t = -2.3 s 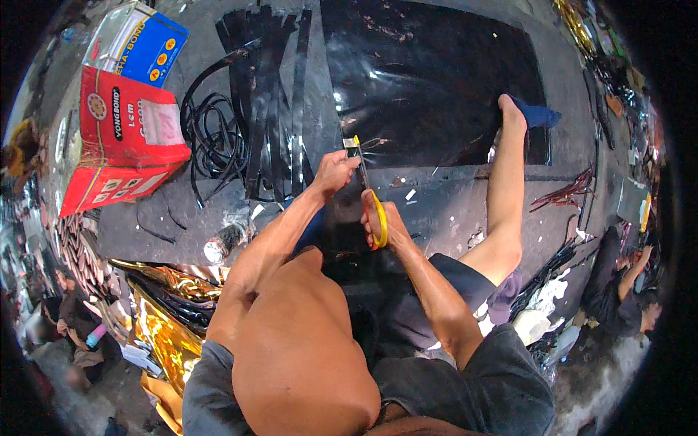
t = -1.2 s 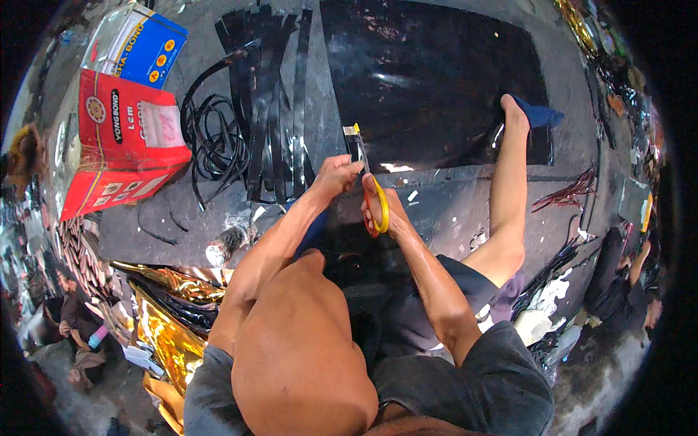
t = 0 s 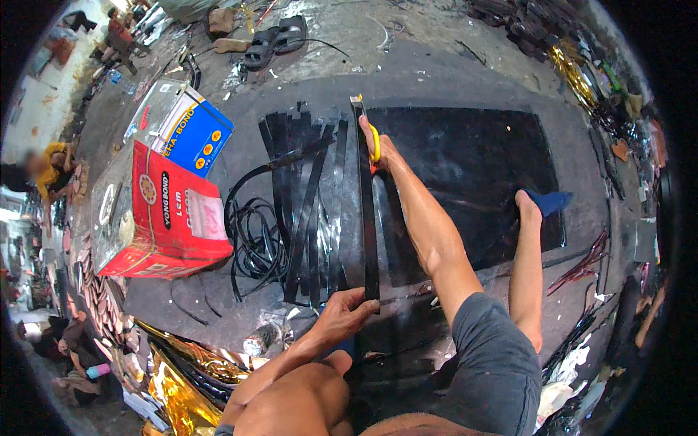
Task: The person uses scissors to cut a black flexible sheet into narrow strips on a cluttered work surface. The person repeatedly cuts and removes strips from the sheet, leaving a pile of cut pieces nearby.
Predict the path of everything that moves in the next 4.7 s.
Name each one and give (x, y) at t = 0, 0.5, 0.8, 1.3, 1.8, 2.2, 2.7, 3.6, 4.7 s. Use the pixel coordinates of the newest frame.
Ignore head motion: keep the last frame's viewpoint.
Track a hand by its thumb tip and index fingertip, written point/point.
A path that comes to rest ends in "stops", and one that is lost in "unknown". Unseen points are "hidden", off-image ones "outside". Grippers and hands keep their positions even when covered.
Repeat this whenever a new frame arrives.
scissors with yellow and orange handles: (366, 133) (387, 132) (428, 218) (412, 322) (375, 331) (373, 318) (375, 311) (370, 305) (368, 164)
large glossy black sheet: (467, 185) (467, 185) (475, 193) (449, 195) (444, 210) (442, 206) (442, 205) (441, 205) (449, 194)
narrow black strip: (369, 218) (319, 204) hidden hidden hidden hidden hidden hidden hidden
left hand: (382, 302)/(377, 311) (327, 288)/(313, 283) (391, 259)/(378, 252) (361, 240)/(358, 247) (366, 248)/(360, 256) (365, 246)/(361, 254) (371, 267)/(366, 276) (366, 269)/(362, 278) (361, 289)/(352, 301)
right hand: (363, 117)/(368, 153) (383, 122)/(384, 156) (437, 207)/(415, 234) (427, 318)/(403, 346) (384, 331)/(369, 356) (383, 314)/(366, 339) (375, 308)/(368, 334) (370, 301)/(366, 329) (364, 151)/(367, 179)

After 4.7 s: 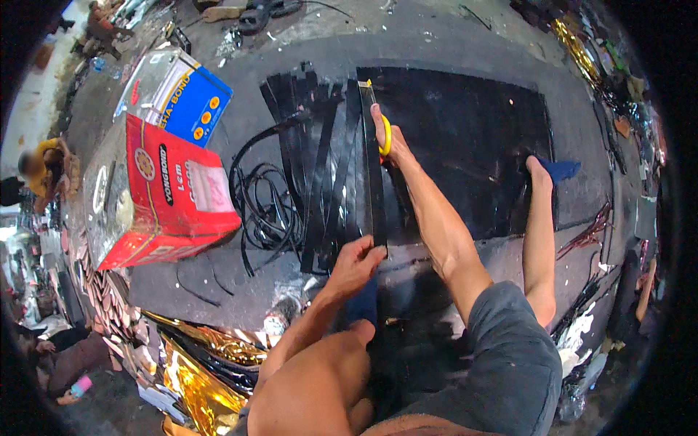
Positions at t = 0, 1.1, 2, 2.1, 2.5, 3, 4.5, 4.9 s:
scissors with yellow and orange handles: (377, 120) (424, 160) (404, 280) (404, 278) (402, 277) (405, 272) (396, 220) (384, 126)
large glossy black sheet: (458, 153) (458, 153) (463, 163) (463, 164) (461, 164) (463, 162) (464, 157) (473, 149)
narrow black strip: (374, 174) (348, 162) hidden hidden hidden hidden hidden hidden
narrow black strip: hidden hidden hidden hidden hidden hidden (385, 204) (383, 172)
left hand: (383, 249)/(374, 262) (382, 223)/(369, 211) (385, 210)/(383, 215) (384, 209)/(383, 214) (383, 208)/(380, 214) (394, 219)/(389, 227) (395, 230)/(392, 236) (395, 241)/(393, 246)
right hand: (375, 107)/(375, 136) (433, 147)/(417, 180) (413, 279)/(394, 304) (413, 274)/(396, 301) (409, 274)/(397, 303) (410, 266)/(399, 296) (398, 213)/(392, 248) (381, 113)/(383, 131)

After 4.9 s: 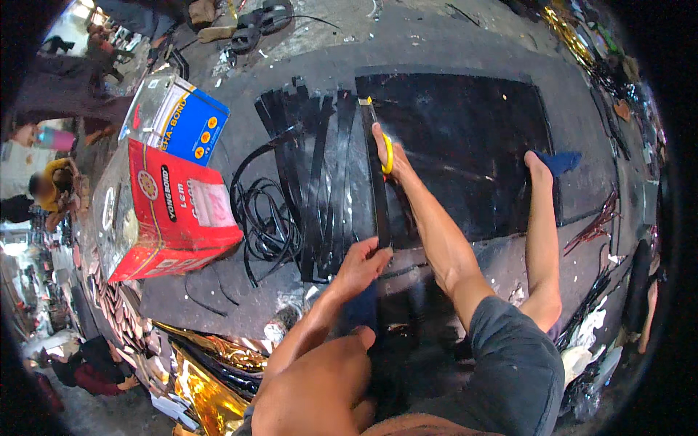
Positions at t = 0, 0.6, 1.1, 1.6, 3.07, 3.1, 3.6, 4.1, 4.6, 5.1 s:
scissors with yellow and orange handles: (380, 137) (386, 100) (437, 266) (407, 290) (412, 271) (412, 271) (409, 265) (405, 210) (385, 109) (379, 87)
large glossy black sheet: (460, 155) (460, 155) (477, 167) (470, 169) (466, 166) (465, 166) (464, 165) (465, 159) (470, 152) (470, 152)
narrow black strip: (377, 183) (324, 173) hidden hidden hidden hidden hidden hidden hidden hidden
narrow black strip: hidden hidden hidden hidden hidden hidden hidden (394, 204) (388, 171) (376, 169)
left hand: (391, 251)/(390, 256) (345, 257)/(333, 256) (402, 218)/(399, 222) (395, 216)/(391, 224) (401, 234)/(397, 243) (401, 234)/(398, 243) (402, 234)/(398, 240) (405, 236)/(404, 245) (404, 252)/(408, 256) (381, 268)/(384, 273)
right hand: (374, 125)/(380, 142) (384, 84)/(389, 118) (445, 262)/(427, 289) (414, 287)/(400, 314) (416, 271)/(406, 296) (416, 272)/(406, 296) (414, 261)/(406, 289) (405, 202)/(403, 232) (381, 97)/(385, 128) (376, 71)/(377, 105)

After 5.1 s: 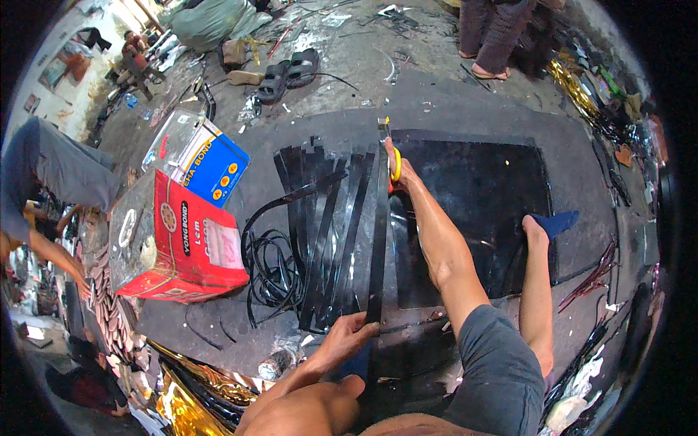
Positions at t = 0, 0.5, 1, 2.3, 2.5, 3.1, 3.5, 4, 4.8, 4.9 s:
scissors with yellow and orange handles: (389, 155) (415, 195) (430, 349) (413, 330) (415, 331) (414, 318) (409, 252) (397, 162) (429, 275) (437, 297)
large glossy black sheet: (471, 216) (471, 216) (468, 228) (468, 231) (470, 231) (468, 230) (471, 226) (474, 217) stops
narrow black strip: (378, 234) (357, 223) hidden hidden hidden hidden hidden hidden hidden hidden
narrow black strip: hidden hidden hidden hidden hidden hidden (402, 260) (399, 231) (370, 227) hidden
left hand: (374, 324)/(377, 328) (376, 300)/(367, 288) (402, 283)/(397, 285) (406, 296)/(400, 303) (406, 296)/(401, 304) (409, 297)/(404, 304) (409, 297)/(402, 306) (407, 317)/(405, 322) (402, 281)/(392, 272) (412, 284)/(403, 277)
right hand: (387, 139)/(386, 171) (422, 186)/(409, 217) (441, 343)/(420, 372) (417, 330)/(407, 353) (415, 332)/(407, 355) (415, 314)/(409, 341) (409, 243)/(406, 268) (395, 148)/(397, 183) (443, 265)/(421, 292) (448, 293)/(426, 318)

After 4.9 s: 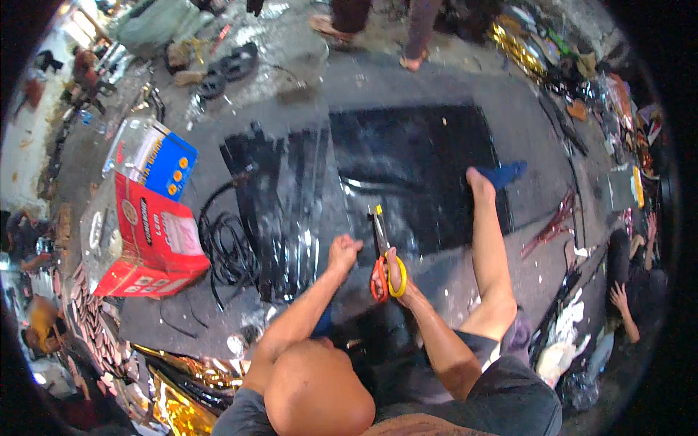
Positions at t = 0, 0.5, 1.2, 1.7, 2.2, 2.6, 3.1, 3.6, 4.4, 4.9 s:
scissors with yellow and orange handles: (384, 254) (386, 310) (380, 296) (379, 289) (376, 286) (373, 278) (365, 242) (346, 155) (387, 197) (383, 290)
narrow black strip: hidden hidden hidden hidden hidden hidden (355, 230) (345, 199) (333, 187) (333, 187)
left hand: (362, 247)/(353, 243) (357, 243)/(349, 239) (361, 242)/(358, 246) (369, 255)/(367, 263) (366, 256)/(362, 266) (367, 255)/(366, 262) (365, 252)/(364, 262) (365, 261)/(366, 267) (358, 250)/(352, 241) (366, 239)/(363, 245)
right hand: (394, 248)/(378, 276) (392, 306)/(384, 336) (386, 288)/(377, 321) (380, 286)/(379, 314) (376, 286)/(376, 313) (376, 273)/(374, 303) (365, 233)/(364, 262) (341, 142)/(348, 171) (399, 187)/(384, 218) (393, 286)/(379, 315)

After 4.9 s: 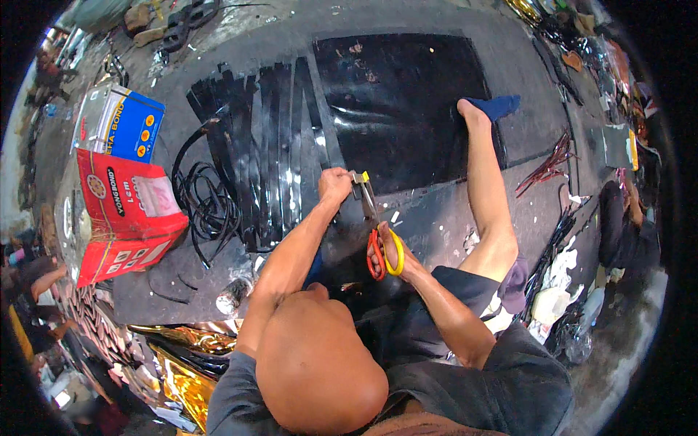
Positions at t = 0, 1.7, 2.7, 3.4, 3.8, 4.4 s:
scissors with yellow and orange handles: (375, 227) (370, 221) (368, 206) (353, 143) (340, 103) (324, 56)
narrow black strip: hidden hidden hidden (345, 147) (343, 141) (327, 128)
left hand: (352, 173)/(350, 180) (359, 193)/(356, 201) (359, 180)/(362, 186) (360, 179)/(364, 186) (360, 184)/(358, 195) (345, 200)/(349, 212)
right hand: (385, 221)/(373, 254) (374, 219)/(372, 249) (369, 201)/(370, 230) (350, 134)/(354, 163) (336, 93)/(339, 122) (319, 40)/(324, 72)

